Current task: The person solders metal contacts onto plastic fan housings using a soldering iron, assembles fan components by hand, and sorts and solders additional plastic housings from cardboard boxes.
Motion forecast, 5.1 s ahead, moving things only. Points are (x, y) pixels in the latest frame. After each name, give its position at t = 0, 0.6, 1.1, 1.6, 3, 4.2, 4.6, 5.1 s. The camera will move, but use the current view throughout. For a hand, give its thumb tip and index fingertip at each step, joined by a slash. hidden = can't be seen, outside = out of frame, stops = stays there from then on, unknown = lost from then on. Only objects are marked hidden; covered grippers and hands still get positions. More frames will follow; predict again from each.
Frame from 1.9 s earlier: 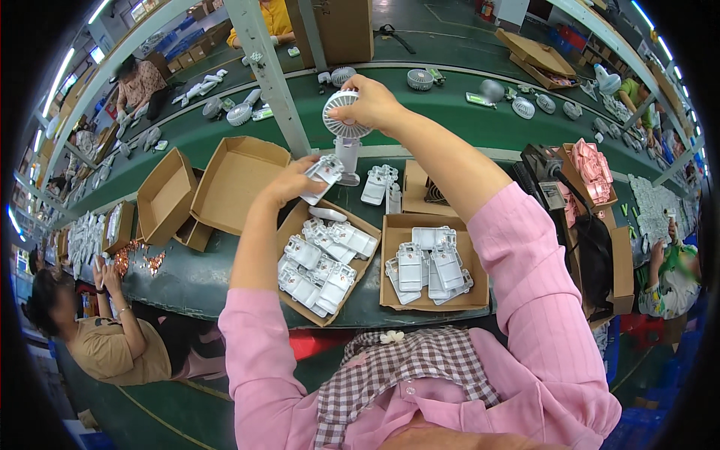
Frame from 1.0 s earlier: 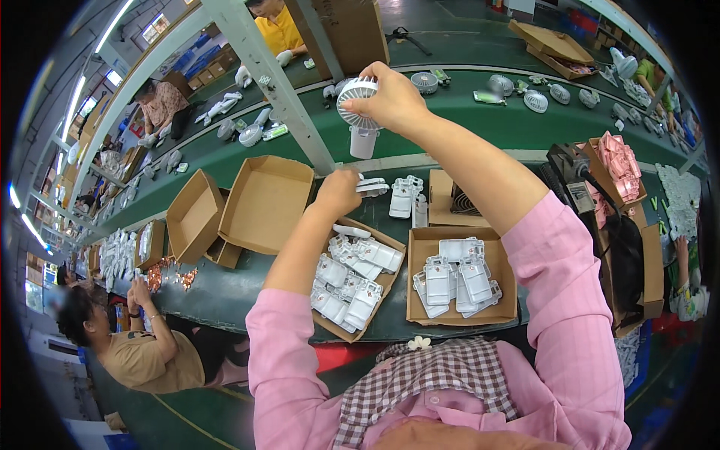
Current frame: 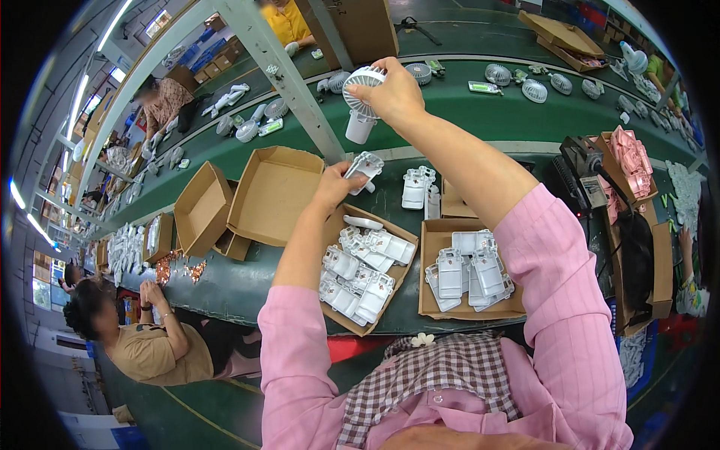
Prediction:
small white desk fan: (363, 103) (367, 120) (366, 165) (360, 171) (359, 164) stops
stack of white plastic housings: (363, 170) (355, 174) (342, 175) (344, 180) (304, 304) (303, 303) (322, 316) (342, 334)
left hand: (367, 180)/(364, 172) (362, 182)/(359, 182) (347, 177)/(350, 179) (348, 179)/(354, 183) (311, 304)/(302, 291) (314, 306)/(304, 290) (321, 318)/(321, 305) (343, 339)/(346, 322)
right hand: (349, 92)/(373, 72) (351, 108)/(373, 82) (350, 149)/(365, 124) (347, 164)/(356, 138) (352, 168)/(335, 150) (369, 354)/(353, 335) (501, 324)/(498, 316) (519, 284)/(527, 268)

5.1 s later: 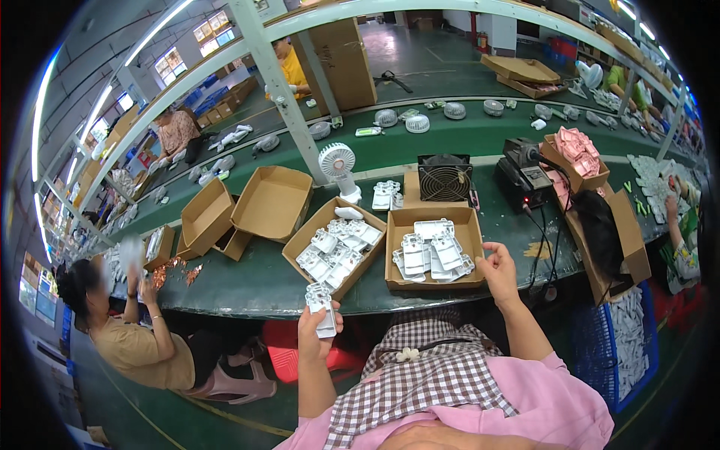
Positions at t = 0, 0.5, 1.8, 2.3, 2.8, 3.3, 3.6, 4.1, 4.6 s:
stack of white plastic housings: (321, 308) (313, 313) (320, 251) (302, 248) (330, 269) (330, 262) (315, 262) (297, 248) (312, 265)
left hand: (321, 311)/(324, 298) (314, 315)/(315, 304) (326, 263)/(314, 253) (310, 252)/(307, 243) (341, 275)/(326, 261) (336, 281)/(316, 250) (320, 269)/(312, 257) (296, 246)/(298, 243) (309, 267)/(314, 257)
right hand: (478, 260)/(483, 247) (478, 260)/(482, 243) (475, 263)/(478, 247) (490, 259)/(489, 251) (449, 335)/(449, 330) (435, 313)/(433, 307) (434, 314)/(431, 308) (470, 336)/(461, 328) (437, 317)/(438, 313)

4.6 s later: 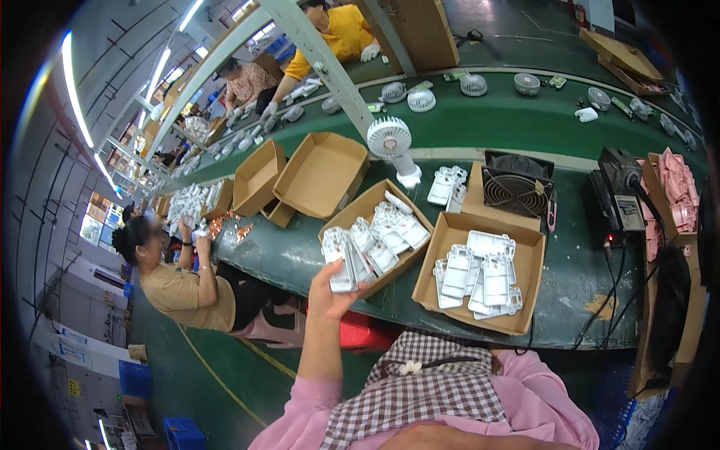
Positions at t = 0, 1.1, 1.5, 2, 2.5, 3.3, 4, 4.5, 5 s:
stack of white plastic housings: (342, 258) (362, 278) (368, 274) (373, 270) (412, 241) (392, 120) (365, 132) (431, 242) (440, 239)
cardboard tray of white housings: (480, 272) (480, 272) (480, 272) (480, 272) (481, 272) (479, 288) stops
black-handled soldering iron: (637, 187) (637, 187) (637, 187) (637, 187) (637, 187) (637, 187) (637, 187) (643, 196) (639, 257)
left hand: (336, 262)/(348, 247) (370, 282)/(359, 265) (376, 275)/(362, 260) (377, 272)/(375, 249) (412, 245)/(420, 233) (400, 124)/(394, 114) (370, 140)/(371, 125) (435, 248)/(438, 232) (445, 246)/(437, 223)
right hand: (475, 330)/(480, 324) (474, 317)/(479, 313) (486, 338)/(490, 333) (514, 380)/(510, 375) (527, 288)/(546, 258) (530, 300)/(542, 266) (525, 305)/(542, 269) (636, 202)/(646, 198) (634, 241)/(636, 250)

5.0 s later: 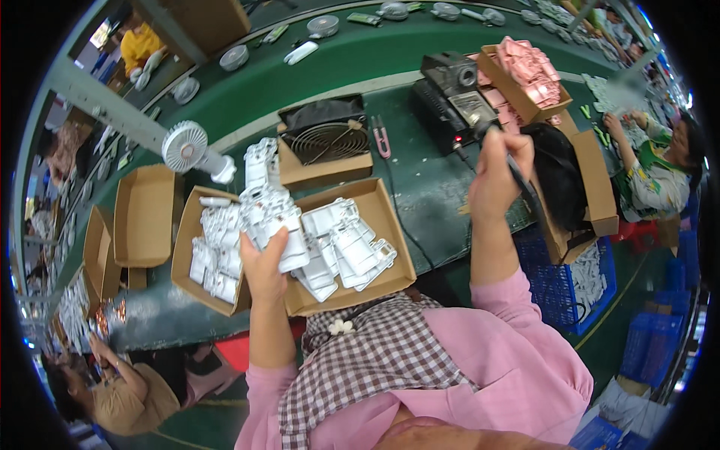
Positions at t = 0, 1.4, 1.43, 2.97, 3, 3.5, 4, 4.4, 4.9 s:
stack of white plastic housings: (273, 225) (286, 215) (286, 215) (297, 207) (296, 207) (290, 209) (294, 203) (298, 199) (302, 203)
black-handled soldering iron: (502, 152) (360, 231) (360, 231) (376, 209) (376, 208) (374, 218) (383, 212) (384, 216) (389, 216)
left hand: (280, 230)/(264, 210) (300, 226)/(283, 205) (300, 227)/(283, 205) (303, 211)/(299, 199) (303, 212)/(297, 199) (304, 216)/(290, 200) (304, 212)/(286, 195) (309, 211)/(290, 193) (312, 214)/(297, 200)
right hand: (489, 136)/(496, 144) (356, 227)/(366, 223) (356, 227)/(366, 223) (386, 193)/(395, 192) (383, 193)/(392, 192) (384, 205)/(393, 205) (393, 191)/(404, 199) (402, 194)/(409, 203) (400, 198)/(409, 205)

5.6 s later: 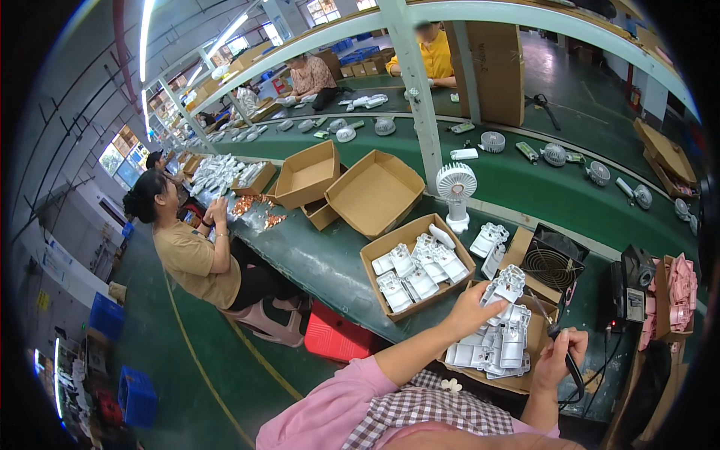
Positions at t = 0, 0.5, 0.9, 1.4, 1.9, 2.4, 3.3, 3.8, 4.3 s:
stack of white plastic housings: (503, 291) (503, 291) (480, 283) (309, 75) (313, 192) (166, 421) (243, 156) (258, 133) (294, 99)
left hand: (504, 304)/(499, 290) (504, 305)/(499, 292) (484, 295)/(481, 279) (322, 73)/(283, 62) (285, 208)/(345, 179) outside outside (262, 126)/(263, 114) (303, 103)/(300, 95)

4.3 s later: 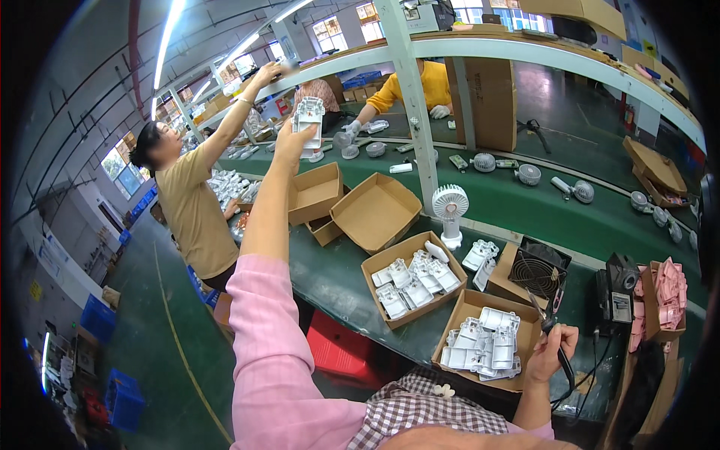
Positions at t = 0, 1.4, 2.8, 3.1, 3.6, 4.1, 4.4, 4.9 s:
stack of white plastic housings: (307, 121) (487, 291) (491, 297) stops
black-handled soldering iron: (552, 335) (536, 336) (530, 334) (528, 333) (528, 333) (533, 335) (524, 334) (521, 333)
left hand: (316, 126)/(312, 118) (492, 302)/(490, 292) (493, 309)/(490, 296) (493, 312)/(490, 298) (494, 312)/(492, 300) (486, 304)/(492, 294) stops
right hand: (558, 328)/(556, 335) (536, 328)/(540, 336) (527, 326)/(530, 332) (525, 327)/(529, 332) (526, 326)/(529, 331) (530, 329)/(535, 334) (522, 328)/(525, 333) (518, 325)/(521, 332)

